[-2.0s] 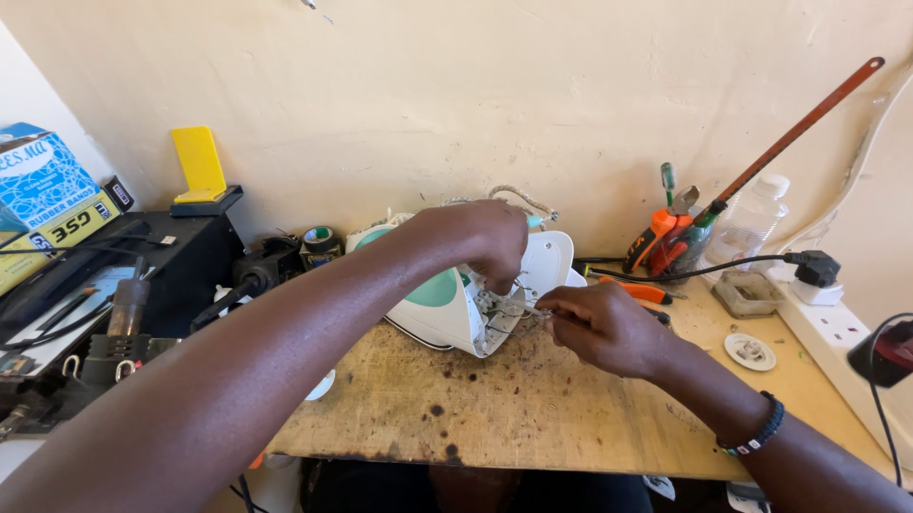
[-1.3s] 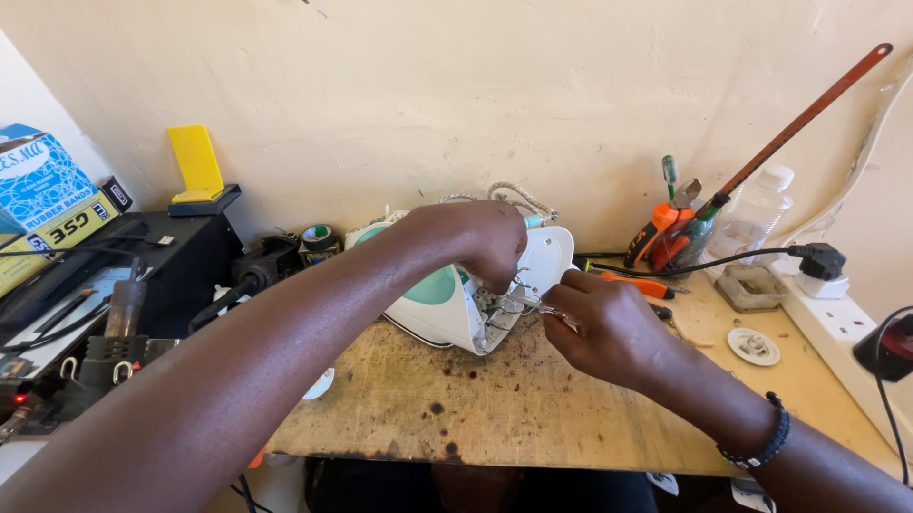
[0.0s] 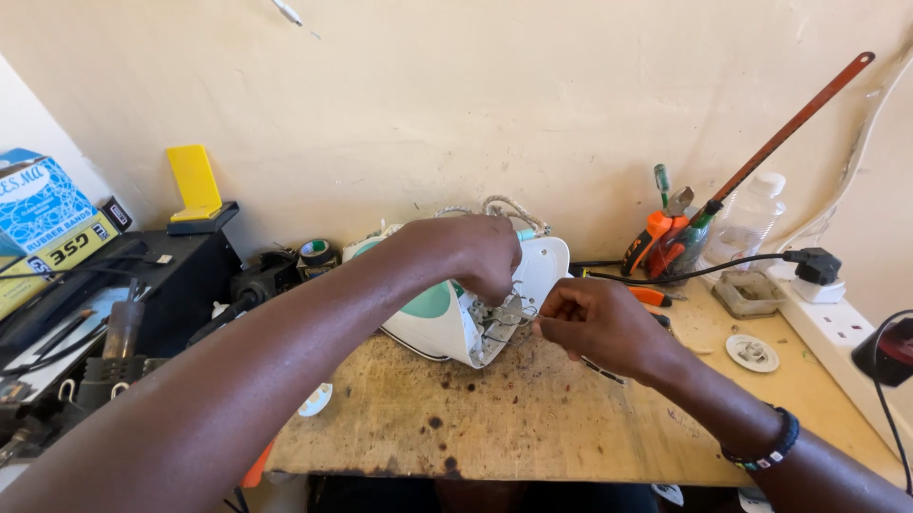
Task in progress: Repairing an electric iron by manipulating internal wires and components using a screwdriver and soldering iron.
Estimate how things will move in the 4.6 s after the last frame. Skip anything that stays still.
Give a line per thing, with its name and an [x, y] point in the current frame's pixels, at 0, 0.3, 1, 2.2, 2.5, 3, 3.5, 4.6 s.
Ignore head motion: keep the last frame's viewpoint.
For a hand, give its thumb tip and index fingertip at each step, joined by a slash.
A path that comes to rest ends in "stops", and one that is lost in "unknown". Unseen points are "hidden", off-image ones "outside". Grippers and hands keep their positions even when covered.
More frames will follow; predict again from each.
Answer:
white and teal electric iron: [447, 305] [447, 304] [436, 294] [413, 273] [416, 274] [425, 283] [430, 289] [422, 308]
metal tweezers: [536, 319] [539, 316] [565, 300] [505, 275] [506, 278] [530, 278] [536, 287] [529, 312]
left hand: [486, 295]/[492, 290] [492, 293]/[497, 293] [489, 279]/[492, 275] [442, 245]/[453, 238] [446, 246]/[457, 239] [464, 250]/[481, 247] [480, 255]/[490, 258] [469, 285]/[471, 286]
right hand: [540, 328]/[543, 325] [544, 318]/[541, 320] [558, 302]/[553, 293] [522, 294]/[524, 291] [523, 299]/[521, 294] [545, 294]/[536, 289] [555, 300]/[540, 288] [526, 341]/[524, 328]

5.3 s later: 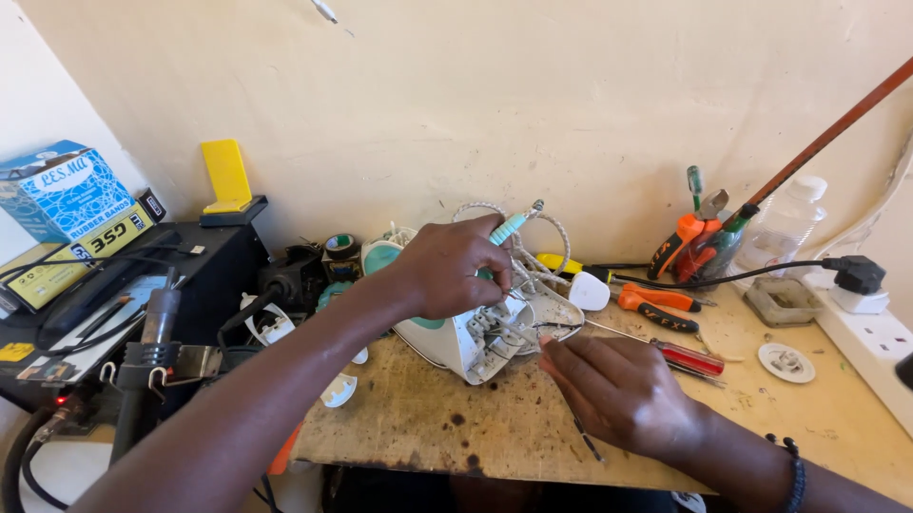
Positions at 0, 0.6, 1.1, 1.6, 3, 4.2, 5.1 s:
white and teal electric iron: [445, 318] [459, 305] [455, 309] stops
metal tweezers: [539, 342] [563, 324] [552, 326] [566, 333] [545, 336] stops
left hand: [498, 290]/[503, 296] [505, 283]/[502, 292] [507, 292]/[505, 289] [507, 290]/[509, 290] [505, 294]/[508, 293] [512, 290]/[501, 292] [516, 294]/[501, 285]
right hand: [542, 364]/[546, 344] [563, 334]/[561, 311] [568, 347]/[552, 321] [556, 333]/[561, 326] [544, 339]/[557, 346] [556, 340]/[554, 345] [541, 335]/[561, 336]

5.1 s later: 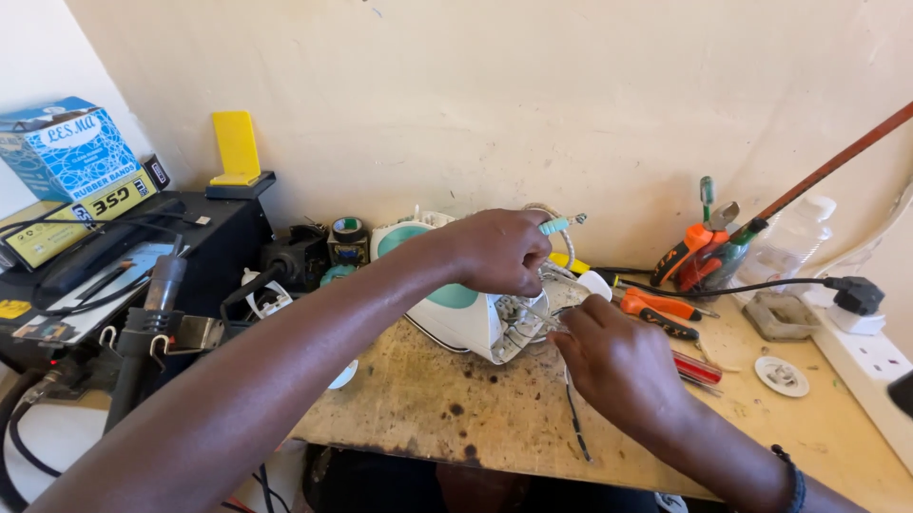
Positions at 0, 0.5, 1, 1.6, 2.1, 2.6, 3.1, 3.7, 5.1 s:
metal tweezers: [553, 328] [563, 323] [568, 254] [573, 257] [593, 255] [547, 277] [575, 263] [541, 314] [565, 337]
left hand: [530, 289]/[516, 279] [529, 279]/[518, 287] [528, 267]/[531, 272] [527, 228]/[535, 217] [513, 248]/[517, 242] [511, 248]/[513, 239] [526, 279]/[545, 254] [534, 286]/[534, 285] [536, 296]/[532, 291]
right hand: [553, 332]/[572, 334] [560, 338]/[566, 343] [565, 291]/[560, 276] [568, 286]/[555, 277] [565, 284]/[562, 274] [532, 306]/[530, 321] [552, 285]/[539, 294] [542, 302]/[536, 283] [533, 320]/[538, 297]

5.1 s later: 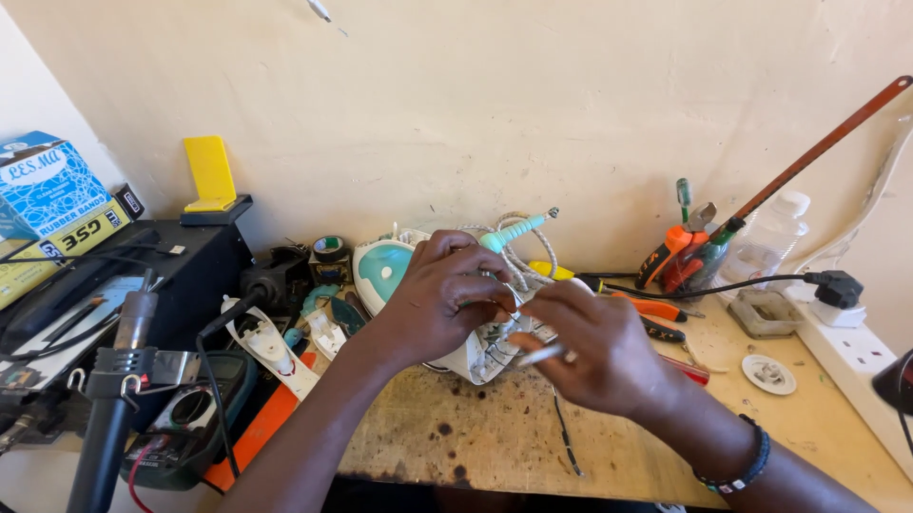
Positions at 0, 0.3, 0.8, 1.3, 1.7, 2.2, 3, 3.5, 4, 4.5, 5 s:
white and teal electric iron: [445, 312] [445, 312] [445, 312] [445, 312] [445, 312] [445, 312] [445, 312] [445, 312] [430, 308] [419, 298] [418, 298]
metal tweezers: [545, 353] [517, 351] [548, 297] [524, 322] [540, 322] [527, 300] [503, 334] [495, 338] [497, 347] [503, 383] [499, 388]
left hand: [515, 312]/[511, 307] [512, 310]/[510, 306] [478, 276]/[479, 279] [481, 314]/[491, 327] [496, 324]/[492, 328] [485, 314]/[487, 309] [456, 292]/[459, 277] [450, 294]/[437, 293] [498, 369]/[458, 289] [506, 394]/[473, 294] [504, 395]/[472, 292]
right hand: [512, 337]/[515, 313] [531, 332]/[520, 321] [509, 320]/[501, 323] [503, 337]/[487, 322] [511, 328]/[496, 325] [500, 307]/[493, 302] [496, 318]/[488, 310] [489, 322]/[484, 314] [487, 327]/[484, 318] [502, 356]/[503, 342] [500, 362]/[499, 348]

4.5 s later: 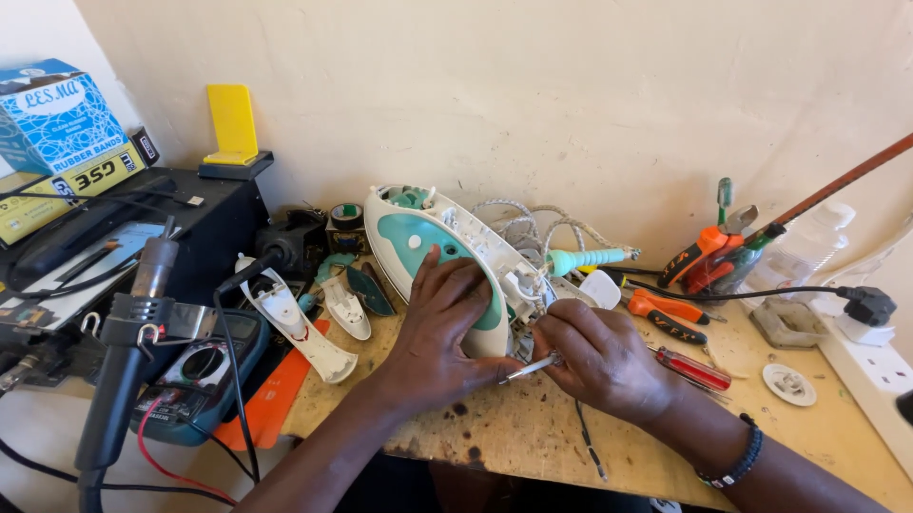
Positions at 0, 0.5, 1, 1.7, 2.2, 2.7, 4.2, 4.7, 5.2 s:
white and teal electric iron: [448, 274] [448, 274] [447, 275] [455, 286] [469, 290] stops
metal tweezers: [532, 368] [529, 372] [524, 381] [528, 360] [549, 339] [539, 355] [579, 328] [536, 343] [551, 334]
left hand: [537, 379]/[508, 275] [536, 381]/[509, 272] [524, 377]/[511, 283] [524, 364]/[492, 270] [479, 280]/[469, 260] [525, 299]/[510, 246] [523, 296]/[512, 262] [525, 299]/[515, 263] [511, 317]/[512, 260]
right hand: [533, 341]/[535, 326] [531, 346]/[532, 332] [534, 348]/[524, 336] [529, 329]/[516, 327] [540, 327]/[512, 317] [540, 333]/[507, 321] [571, 318]/[538, 309] [537, 326]/[508, 312] [542, 328]/[513, 315]

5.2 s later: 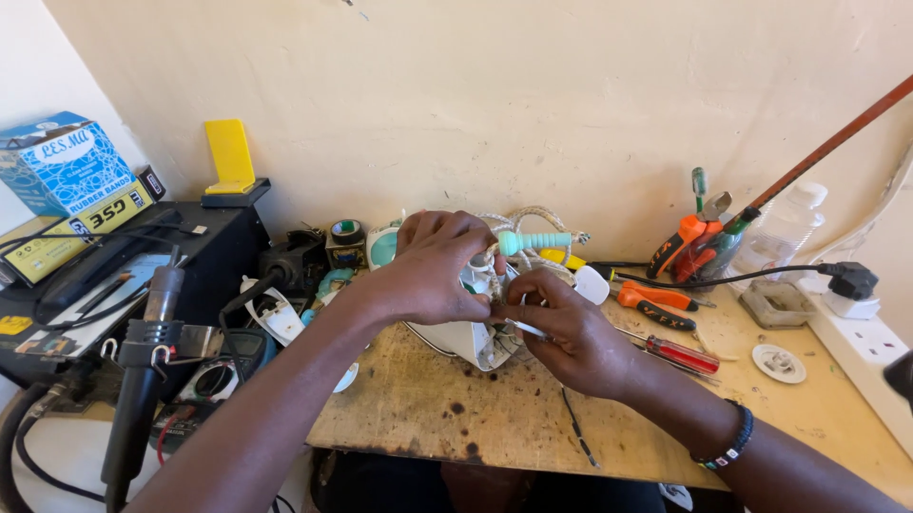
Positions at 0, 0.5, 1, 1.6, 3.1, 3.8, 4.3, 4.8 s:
white and teal electric iron: [454, 298] [451, 298] [459, 283] [453, 248] stops
metal tweezers: [528, 328] [552, 309] [556, 293] [577, 241] [535, 246] [543, 243] [546, 251] [526, 241]
left hand: [491, 315]/[490, 261] [491, 314]/[492, 263] [506, 295]/[506, 243] [464, 230]/[469, 193] [466, 234]/[461, 192] [470, 237]/[468, 200] [460, 224]/[469, 187] [461, 225]/[468, 187]
right hand: [519, 323]/[491, 313] [532, 310]/[506, 298] [579, 311]/[572, 304] [574, 247]/[592, 229] [541, 252]/[535, 243] [539, 245]/[536, 222] [535, 257]/[528, 211] [526, 246]/[530, 230]

